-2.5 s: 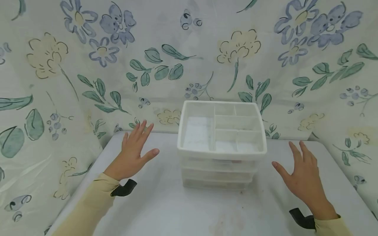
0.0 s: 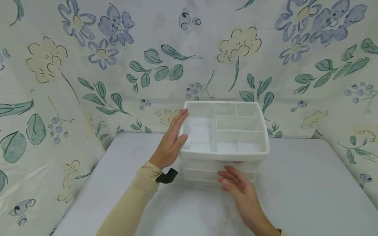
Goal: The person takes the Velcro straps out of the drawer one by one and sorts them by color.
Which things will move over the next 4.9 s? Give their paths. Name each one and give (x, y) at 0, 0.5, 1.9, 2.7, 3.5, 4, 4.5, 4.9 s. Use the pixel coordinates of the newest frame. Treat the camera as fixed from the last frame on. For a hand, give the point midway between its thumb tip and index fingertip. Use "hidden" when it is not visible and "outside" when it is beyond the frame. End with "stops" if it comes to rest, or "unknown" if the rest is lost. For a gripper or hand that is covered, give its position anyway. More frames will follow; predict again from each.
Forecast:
clear plastic drawer: (221, 166) (222, 166) (222, 166) (223, 168) (223, 174) (223, 177) stops
right hand: (214, 171) (214, 170) (216, 171) (215, 179) (216, 187) (216, 193) (216, 199) (211, 201)

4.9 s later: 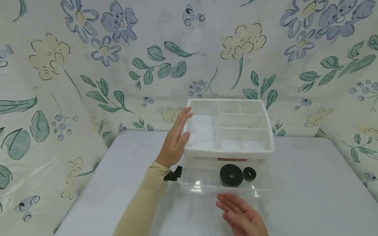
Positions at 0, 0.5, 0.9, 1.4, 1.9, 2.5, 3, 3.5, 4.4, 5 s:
right hand: (214, 199) (216, 211) (228, 196) (230, 179) (225, 167) (221, 170) (220, 176) (220, 178) (219, 176) (220, 172)

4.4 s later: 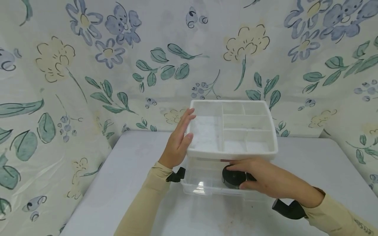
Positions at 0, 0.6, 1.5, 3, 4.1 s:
large black Velcro roll: (234, 176) (236, 176) (256, 165) (290, 147) (288, 144)
right hand: (222, 177) (223, 174) (247, 163) (280, 148) (276, 144)

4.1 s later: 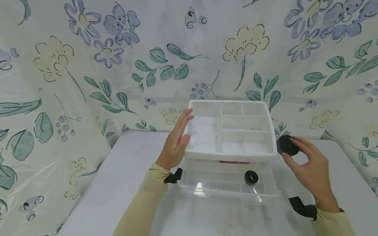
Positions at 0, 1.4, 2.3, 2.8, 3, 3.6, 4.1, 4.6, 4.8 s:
large black Velcro roll: (288, 146) (279, 153) (277, 160) stops
right hand: (276, 145) (269, 154) (265, 161) (264, 162) (264, 162) (270, 155) (272, 150) (269, 155) (267, 158)

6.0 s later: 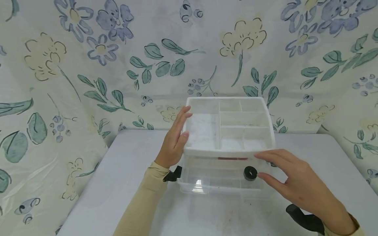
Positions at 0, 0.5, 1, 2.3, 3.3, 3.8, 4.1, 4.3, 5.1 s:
small black Velcro roll: (250, 173) (250, 173) (250, 174) (248, 175) (262, 164) (273, 160) (279, 155) (282, 154) (285, 148)
right hand: (248, 165) (238, 168) (236, 170) (236, 179) (249, 165) (261, 160) (265, 155) (270, 155) (273, 149)

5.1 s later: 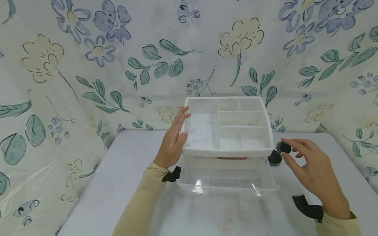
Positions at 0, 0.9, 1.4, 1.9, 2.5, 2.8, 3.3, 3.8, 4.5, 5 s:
small black Velcro roll: (284, 147) (284, 146) (285, 147) (287, 150) (287, 155) (287, 156) (287, 157) stops
right hand: (272, 148) (271, 146) (273, 146) (274, 149) (274, 153) (275, 154) (275, 156) (275, 158) (275, 154) (277, 144)

